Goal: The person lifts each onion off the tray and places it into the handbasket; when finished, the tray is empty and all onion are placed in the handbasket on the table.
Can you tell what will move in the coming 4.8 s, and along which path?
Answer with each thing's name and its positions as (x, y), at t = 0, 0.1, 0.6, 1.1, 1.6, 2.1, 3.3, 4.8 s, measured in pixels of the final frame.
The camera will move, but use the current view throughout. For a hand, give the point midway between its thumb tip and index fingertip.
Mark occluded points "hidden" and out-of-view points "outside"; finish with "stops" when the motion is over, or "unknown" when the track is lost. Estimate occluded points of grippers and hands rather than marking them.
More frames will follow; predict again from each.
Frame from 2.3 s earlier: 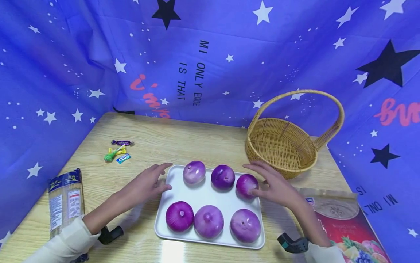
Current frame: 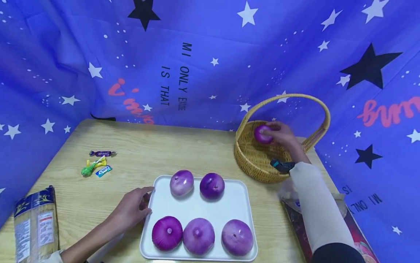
dark purple onion: (212, 186) (212, 186) (212, 186) (212, 186) (212, 186) (212, 186) (221, 174) (278, 146)
right hand: (269, 128) (269, 129) (269, 129) (272, 126) (265, 135) (233, 172) (232, 167) (286, 142)

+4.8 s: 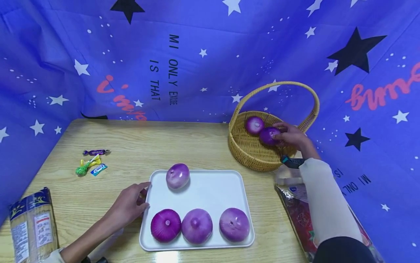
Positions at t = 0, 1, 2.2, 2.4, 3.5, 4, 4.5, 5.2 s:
pale purple and white onion: (178, 177) (178, 177) (178, 177) (178, 177) (176, 179) (178, 176) (205, 151) (241, 135)
right hand: (278, 131) (276, 130) (204, 148) (196, 153) (186, 171) (189, 168) (218, 146) (254, 131)

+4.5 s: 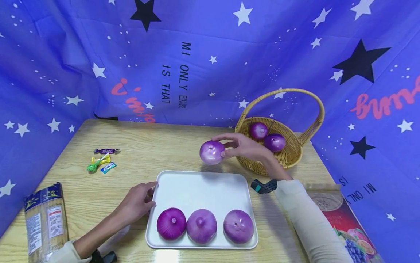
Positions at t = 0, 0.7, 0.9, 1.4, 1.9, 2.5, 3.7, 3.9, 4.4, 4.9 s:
pale purple and white onion: (212, 153) (248, 138) (250, 137) (248, 141) (248, 142) (255, 150) stops
large light purple onion: (238, 226) (238, 226) (238, 226) (238, 226) (238, 226) (238, 226) (238, 226) (238, 230) (237, 225) (243, 177)
right hand: (225, 148) (260, 135) (262, 135) (257, 138) (258, 140) (268, 142) (244, 210) (245, 215) (246, 212) (256, 169)

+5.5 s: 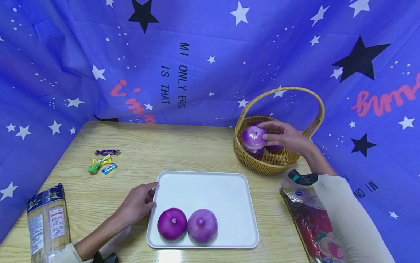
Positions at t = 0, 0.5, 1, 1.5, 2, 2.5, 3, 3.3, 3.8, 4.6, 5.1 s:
large light purple onion: (254, 138) (255, 133) (253, 133) (262, 143) (258, 129) (250, 132) (247, 137) stops
right hand: (267, 133) (267, 128) (265, 127) (272, 135) (269, 125) (259, 129) (257, 131) (266, 127) (253, 142) (215, 210) (213, 217)

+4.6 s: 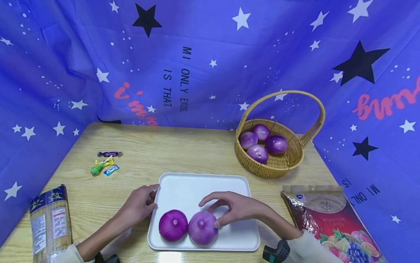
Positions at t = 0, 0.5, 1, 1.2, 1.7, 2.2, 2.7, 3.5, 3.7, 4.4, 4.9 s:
light purple onion with pointed top: (203, 228) (203, 230) (206, 221) (212, 210) (239, 172) (266, 152) (278, 151) (279, 159) stops
right hand: (216, 212) (214, 218) (218, 210) (224, 200) (253, 167) (280, 148) (290, 148) (284, 154) (284, 154) (262, 151) (214, 181)

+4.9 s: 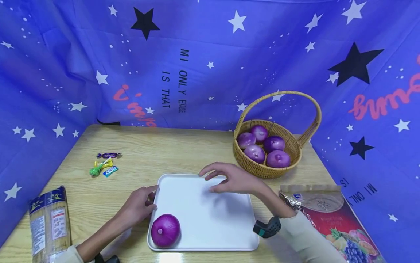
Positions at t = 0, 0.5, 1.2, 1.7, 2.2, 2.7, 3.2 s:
magenta onion: (166, 231) (165, 231) (179, 207) (223, 163) (258, 136) (266, 139) (265, 144)
right hand: (212, 181) (178, 222) (189, 204) (233, 159) (265, 134) (272, 134) (272, 138)

